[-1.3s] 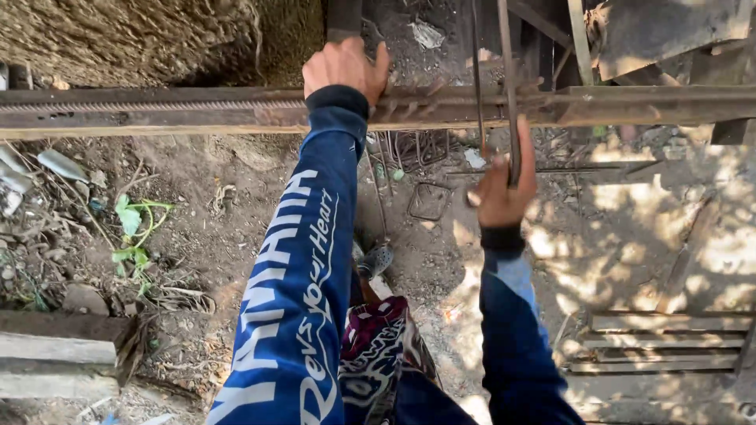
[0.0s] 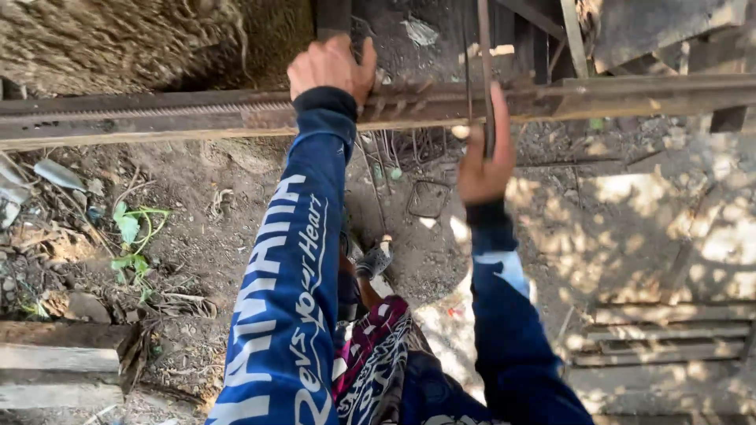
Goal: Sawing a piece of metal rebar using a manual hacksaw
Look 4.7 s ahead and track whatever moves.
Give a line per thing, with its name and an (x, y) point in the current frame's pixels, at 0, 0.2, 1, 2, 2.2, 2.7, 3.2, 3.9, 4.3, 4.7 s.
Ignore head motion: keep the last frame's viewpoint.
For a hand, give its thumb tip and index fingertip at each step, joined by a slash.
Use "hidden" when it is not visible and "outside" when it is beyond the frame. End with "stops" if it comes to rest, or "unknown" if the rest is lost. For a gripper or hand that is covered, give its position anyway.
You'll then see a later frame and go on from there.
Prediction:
metal-framed hacksaw: (480, 47) (488, 105) (487, 205) (484, 45) (484, 164) (480, 52) (473, 45) (486, 17) (481, 182) (483, 136)
right hand: (478, 140)/(499, 102) (489, 205)/(507, 171) (482, 279)/(484, 274) (484, 134)/(506, 97) (490, 268)/(502, 241) (486, 144)/(504, 112) (477, 137)/(497, 98) (484, 119)/(504, 80) (484, 272)/(500, 248) (478, 241)/(496, 214)

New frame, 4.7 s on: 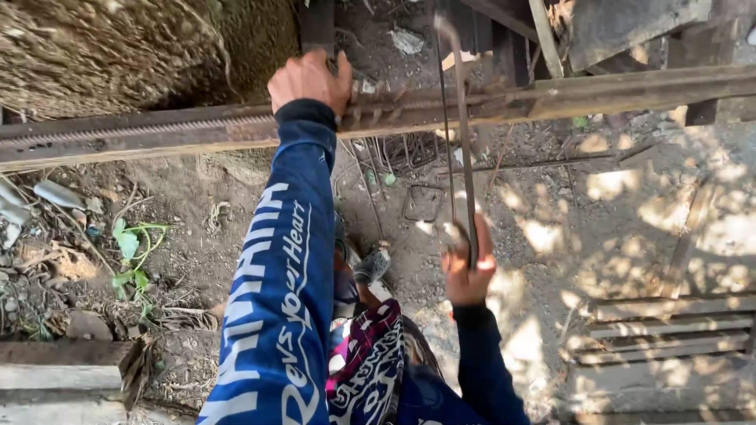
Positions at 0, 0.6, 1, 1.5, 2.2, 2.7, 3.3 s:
metal-framed hacksaw: (458, 144) (452, 89) (450, 85) (460, 179) (461, 162) (465, 205) (464, 185)
right hand: (460, 245)/(477, 218) (459, 186)/(472, 157) (457, 190)/(475, 159) (468, 271)/(484, 244) (466, 249)/(480, 224) (470, 290)/(484, 266) (468, 270)/(481, 249)

